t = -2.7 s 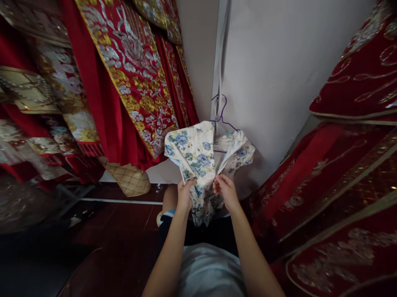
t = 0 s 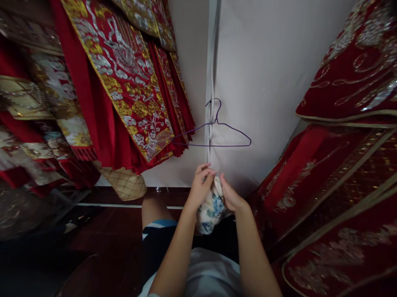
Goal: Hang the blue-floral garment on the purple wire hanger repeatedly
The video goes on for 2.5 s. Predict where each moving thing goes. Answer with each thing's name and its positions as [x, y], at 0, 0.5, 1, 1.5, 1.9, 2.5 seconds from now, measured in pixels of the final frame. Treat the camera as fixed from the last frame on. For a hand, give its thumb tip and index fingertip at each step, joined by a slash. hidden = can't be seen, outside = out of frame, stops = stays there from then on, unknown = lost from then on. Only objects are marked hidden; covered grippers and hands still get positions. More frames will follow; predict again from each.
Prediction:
white garment with blue floral print: [212, 206] [208, 190] [197, 184] [202, 182] [203, 180] [202, 177]
purple wire hanger: [212, 134] [212, 134] [212, 134] [216, 137] [222, 136] [222, 136]
left hand: [216, 172]/[217, 175] [188, 192]/[184, 196] [178, 165]/[170, 174] [181, 161]/[174, 170] [187, 150]/[180, 157] [196, 141]/[188, 146]
right hand: [216, 177]/[205, 183] [223, 159]/[225, 155] [216, 148]/[217, 148] [223, 150]/[233, 158] [232, 149]/[239, 157] [226, 152]/[234, 161]

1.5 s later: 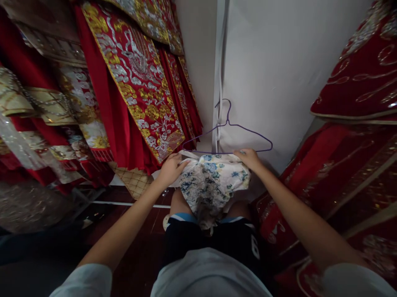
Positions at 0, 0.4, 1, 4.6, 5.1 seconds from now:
white garment with blue floral print: [211, 183] [212, 181] [211, 178] hidden [208, 171]
left hand: [190, 161]/[184, 171] [196, 151]/[189, 158] [205, 143]/[196, 147] unknown
right hand: [232, 151]/[242, 159] [241, 150]/[249, 158] [235, 153]/[244, 162] [246, 195]/[233, 193] [214, 183]/[216, 194]

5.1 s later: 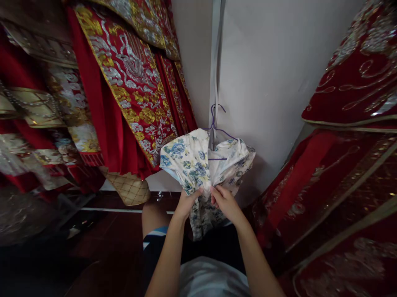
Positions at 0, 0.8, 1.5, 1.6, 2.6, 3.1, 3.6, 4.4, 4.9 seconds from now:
white garment with blue floral print: [203, 176] [206, 175] [207, 172] [208, 170] [202, 175] [218, 178] [214, 210] [206, 187] [207, 187]
left hand: [204, 190]/[197, 178] [200, 189]/[195, 179] [212, 202]/[214, 204] [211, 204]/[216, 206] unknown
right hand: [210, 188]/[212, 199] [214, 194]/[214, 201] [216, 160]/[215, 167] [215, 143]/[214, 150] [211, 170]/[211, 176] [230, 183]/[231, 191] [222, 185]/[211, 189] [219, 154]/[219, 152] [224, 159]/[232, 165]

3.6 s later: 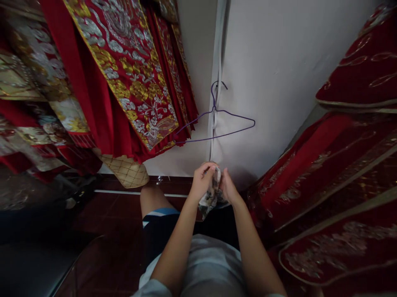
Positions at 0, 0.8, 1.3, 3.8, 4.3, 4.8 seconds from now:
white garment with blue floral print: [211, 193] [203, 172] [205, 172] [184, 188] [190, 188] [212, 153]
purple wire hanger: [212, 124] [212, 124] [218, 126] hidden hidden [229, 106]
left hand: [214, 167]/[217, 169] [182, 166]/[177, 169] [179, 147]/[181, 150] unknown
right hand: [221, 170]/[208, 174] [218, 139]/[219, 137] [224, 144]/[231, 151] [214, 230]/[182, 173] [254, 154]/[249, 156] [274, 126]/[271, 126]

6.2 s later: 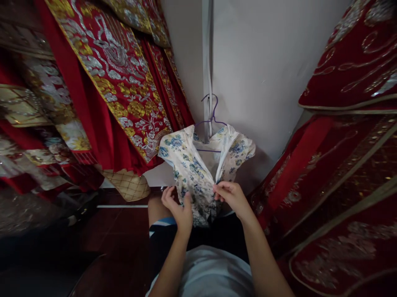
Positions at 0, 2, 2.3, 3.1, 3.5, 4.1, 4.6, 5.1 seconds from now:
white garment with blue floral print: [203, 172] [215, 178] [215, 196] [214, 186] [208, 184] [212, 184] [207, 184] [207, 184]
purple wire hanger: [211, 133] [211, 133] [211, 133] [211, 133] [211, 133] [221, 132] [222, 135] [220, 137]
right hand: [213, 185]/[215, 194] [230, 173]/[231, 180] [230, 171]/[223, 178] [219, 155]/[220, 149] [219, 151]/[220, 151] [228, 144]/[237, 153] [232, 148]/[239, 157] [224, 152]/[233, 161]

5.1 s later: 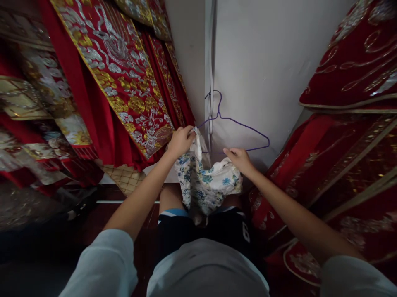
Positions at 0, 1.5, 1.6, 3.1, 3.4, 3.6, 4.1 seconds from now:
white garment with blue floral print: [206, 180] [215, 165] [216, 164] hidden hidden hidden [202, 165]
purple wire hanger: [222, 133] [216, 123] [217, 122] hidden hidden hidden [209, 128]
left hand: [194, 134]/[196, 129] [180, 146]/[172, 134] [180, 148]/[174, 135] unknown

